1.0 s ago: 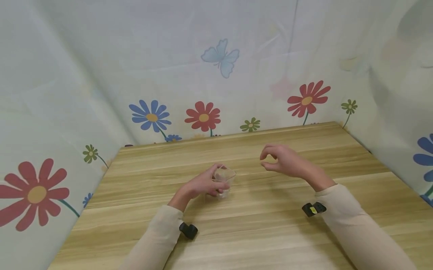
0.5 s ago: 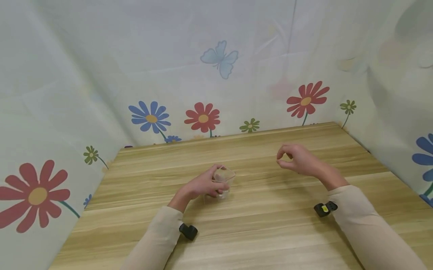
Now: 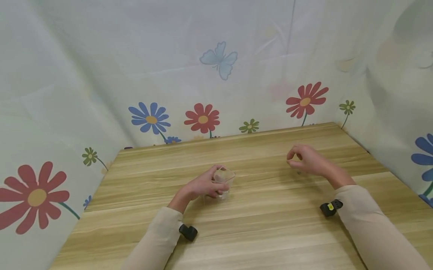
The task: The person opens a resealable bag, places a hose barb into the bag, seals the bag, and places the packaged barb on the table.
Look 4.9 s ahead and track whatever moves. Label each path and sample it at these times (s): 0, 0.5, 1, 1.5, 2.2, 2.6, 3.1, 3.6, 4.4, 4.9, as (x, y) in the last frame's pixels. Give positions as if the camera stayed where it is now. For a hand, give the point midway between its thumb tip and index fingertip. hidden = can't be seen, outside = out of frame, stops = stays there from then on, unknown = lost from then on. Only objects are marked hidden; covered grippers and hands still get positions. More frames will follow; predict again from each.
small metal hose barb: (299, 173) (299, 173) (299, 173) (298, 172) (281, 163) (265, 159) (246, 164) (229, 170) hidden hidden
right hand: (282, 161) (288, 165) (291, 172) (291, 173) (275, 164) (260, 160) (241, 164) (226, 169) (223, 173) (253, 164)

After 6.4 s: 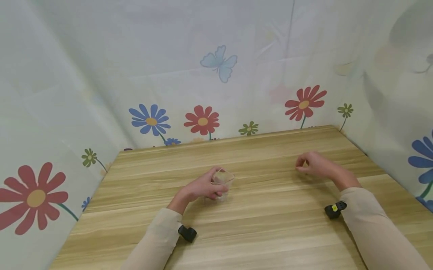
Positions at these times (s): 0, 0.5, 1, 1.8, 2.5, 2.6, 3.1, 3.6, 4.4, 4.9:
small metal hose barb: (305, 174) (305, 174) (305, 174) (305, 175) (267, 160) (258, 161) (231, 171) hidden hidden hidden
left hand: (222, 178) (222, 178) (222, 178) (222, 179) (222, 179) (222, 179) (222, 179) (221, 178) (222, 178) (219, 170)
right hand: (290, 169) (293, 174) (298, 173) (300, 174) (262, 162) (253, 162) (227, 170) (221, 175) (225, 182) (233, 177)

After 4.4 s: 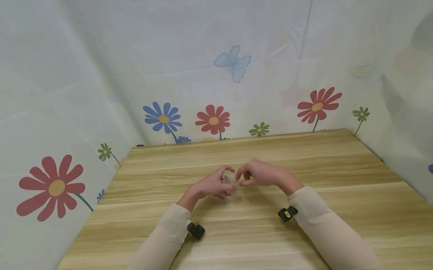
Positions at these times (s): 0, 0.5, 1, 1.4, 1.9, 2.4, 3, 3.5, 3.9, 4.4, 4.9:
clear resealable plastic bag: (231, 187) (235, 186) (239, 181) (241, 175) (242, 176) (243, 178) stops
left hand: (232, 178) (229, 169) (227, 166) (225, 159) (228, 165) (237, 164) (236, 163) (232, 163) (231, 164) (229, 165) (236, 167)
right hand: (234, 181) (243, 177) (243, 171) (248, 153) (247, 159) (240, 164) (239, 165) (244, 164) (246, 164) (249, 166) (241, 169)

